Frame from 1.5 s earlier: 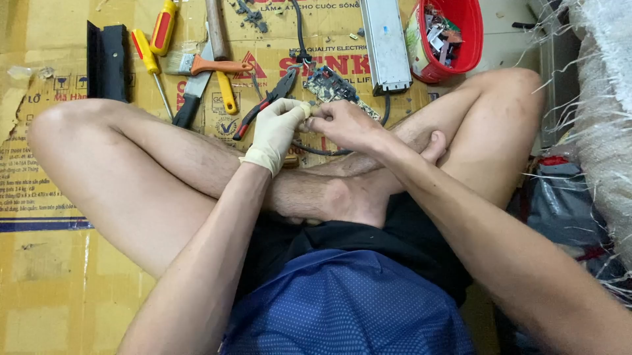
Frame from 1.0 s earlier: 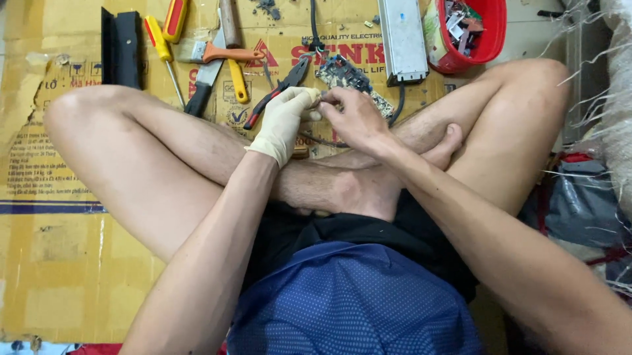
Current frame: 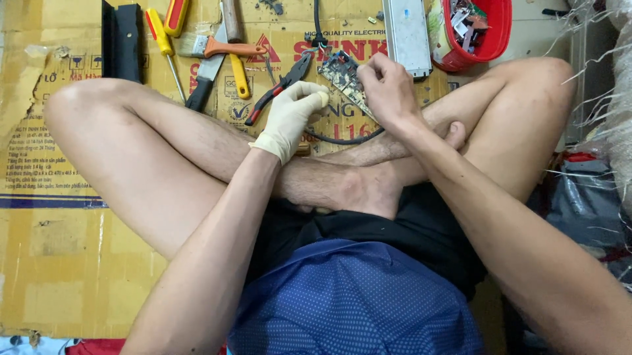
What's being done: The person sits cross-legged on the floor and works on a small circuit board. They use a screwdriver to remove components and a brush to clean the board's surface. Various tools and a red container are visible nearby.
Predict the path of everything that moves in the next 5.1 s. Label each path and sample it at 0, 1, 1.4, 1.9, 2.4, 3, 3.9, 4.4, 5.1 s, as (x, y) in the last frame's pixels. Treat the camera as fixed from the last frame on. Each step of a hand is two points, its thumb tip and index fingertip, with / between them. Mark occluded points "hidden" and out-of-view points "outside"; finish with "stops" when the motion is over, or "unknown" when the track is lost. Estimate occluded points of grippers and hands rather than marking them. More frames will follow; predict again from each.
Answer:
small wire-wound coil component: (325, 98) (322, 90) (323, 92) (324, 95) (326, 98) (330, 100) (325, 102) (313, 89) (325, 98)
left hand: (322, 98)/(326, 93) (316, 87)/(316, 82) (321, 91)/(319, 87) (323, 96)/(319, 93) (327, 99)/(321, 98) (326, 99)/(323, 98) (321, 96)/(316, 91) (308, 82)/(306, 76) (323, 93)/(320, 94)
right hand: (366, 71)/(363, 84) (326, 102)/(330, 116) (348, 86)/(346, 103) (328, 99)/(326, 86) (327, 102)/(326, 116) (341, 89)/(335, 98) (329, 113)/(329, 119) (354, 92)/(354, 94) (332, 102)/(328, 110)

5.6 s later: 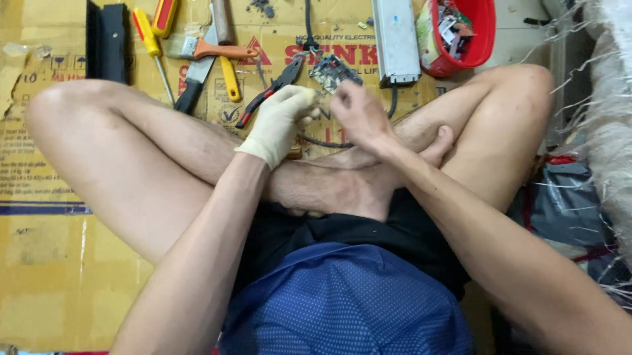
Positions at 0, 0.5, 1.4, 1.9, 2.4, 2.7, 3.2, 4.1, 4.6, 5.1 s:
small wire-wound coil component: (317, 99) (324, 108) (324, 106) (324, 102) (320, 110) (330, 106) (328, 113) (311, 103) (318, 102) (296, 99)
left hand: (315, 96)/(312, 94) (321, 109)/(320, 106) (322, 108)/(322, 101) (323, 108)/(325, 104) (317, 111)/(313, 102) (327, 113)/(326, 104) (331, 122)/(327, 116) (312, 99)/(308, 98) (318, 104)/(317, 100) (297, 98)/(292, 97)
right hand: (332, 101)/(334, 108) (349, 91)/(350, 80) (330, 103)/(330, 109) (331, 98)/(328, 101) (321, 118)/(320, 127) (345, 76)/(340, 77) (334, 106)/(331, 92) (320, 117)/(316, 122) (340, 96)/(343, 96) (356, 96)/(366, 97)

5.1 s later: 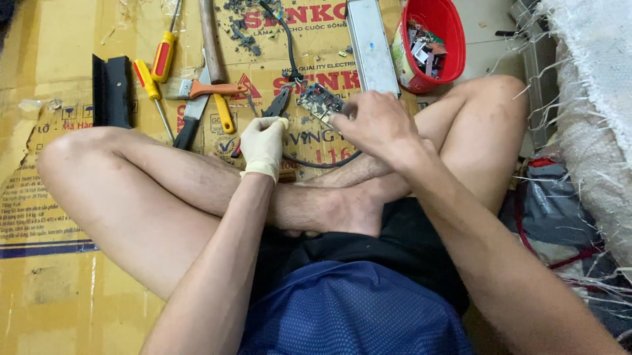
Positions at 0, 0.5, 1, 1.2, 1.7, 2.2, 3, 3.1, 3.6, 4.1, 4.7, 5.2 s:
small wire-wound coil component: (285, 121) (309, 123) (311, 128) (315, 133) (316, 134) (304, 127) (308, 126) (310, 128) (310, 128) (307, 123) (312, 125) (304, 123)
left hand: (286, 121)/(281, 120) (307, 126)/(311, 125) (308, 131)/(307, 126) (313, 135)/(311, 132) (315, 138)/(313, 137) (299, 126)/(301, 123) (303, 127)/(302, 120) (306, 130)/(305, 122) (306, 134)/(306, 126) (303, 126)/(303, 124) (312, 134)/(308, 130) (304, 126)/(302, 119)
right hand: (338, 116)/(348, 116) (311, 124)/(307, 113) (312, 131)/(312, 131) (318, 134)/(317, 136) (322, 135)/(315, 136) (320, 134)/(316, 137) (317, 143)/(317, 143) (316, 132)/(311, 112) (313, 135)/(315, 143) (323, 126)/(324, 135) (314, 120)/(316, 128) (331, 109)/(330, 120)

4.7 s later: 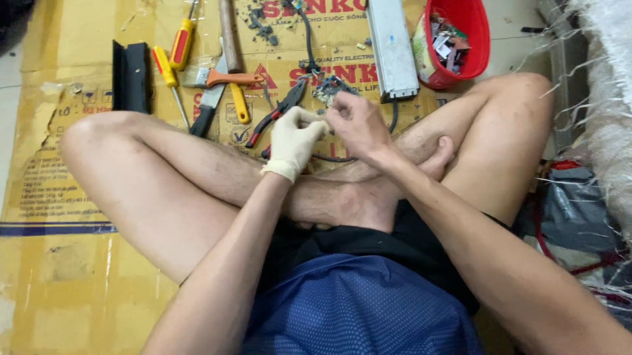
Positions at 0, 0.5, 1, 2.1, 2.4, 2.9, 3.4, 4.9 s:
small wire-wound coil component: (325, 119) (317, 117) (322, 114) (336, 129) (333, 118) (323, 114) (322, 115) (345, 109)
red and black pliers: (282, 108) (282, 108) (282, 108) (282, 108) (282, 108) (282, 108) (282, 108) (312, 114)
left hand: (324, 128)/(320, 124) (316, 120)/(314, 113) (320, 119)/(318, 111) (332, 139)/(327, 134) (324, 124)/(323, 112) (322, 121)/(322, 117) (312, 118)/(323, 119) (304, 129)/(296, 118)
right hand: (327, 114)/(329, 123) (345, 103)/(343, 115) (336, 113)/(329, 118) (338, 117)/(337, 130) (343, 102)/(336, 109) (330, 99)/(325, 97) (329, 112)/(326, 105) (350, 102)/(350, 103)

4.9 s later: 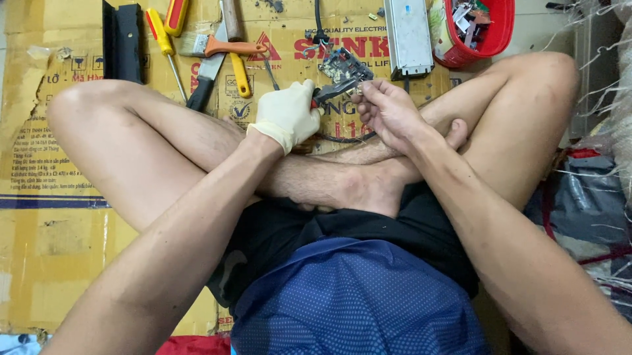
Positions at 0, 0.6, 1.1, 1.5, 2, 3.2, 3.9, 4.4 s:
red and black pliers: (323, 95) (324, 97) (323, 104) (317, 99) (315, 102) (322, 105) (296, 75) (258, 56)
left hand: (314, 110)/(306, 98) (313, 109)/(307, 101) (311, 111)/(303, 106) (319, 117)/(309, 115) (305, 114)/(297, 102) (316, 124)/(300, 118) (302, 86)/(286, 94) (271, 67)/(258, 69)

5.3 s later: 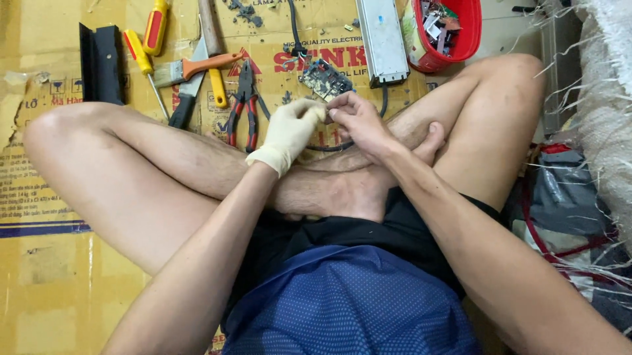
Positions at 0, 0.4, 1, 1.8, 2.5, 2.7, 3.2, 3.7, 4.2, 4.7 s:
small wire-wound coil component: (327, 111) (342, 106) (320, 114) (318, 109) (339, 106) (336, 117) (331, 116) (333, 109) (326, 111) (325, 112)
left hand: (319, 114)/(327, 109) (326, 127)/(335, 115) (317, 119)/(321, 110) (315, 105)/(317, 101) (320, 95)/(328, 107) (341, 116)/(339, 120) (330, 122)/(334, 122) (322, 106)/(327, 113) (321, 104)/(327, 107) (296, 89)/(319, 103)
right hand: (331, 114)/(329, 104) (345, 103)/(342, 96) (323, 115)/(336, 134) (321, 111)/(330, 121) (344, 94)/(363, 109) (343, 96)/(363, 110) (324, 105)/(329, 108) (339, 99)/(336, 103) (331, 112)/(329, 113) (331, 111)/(327, 119)

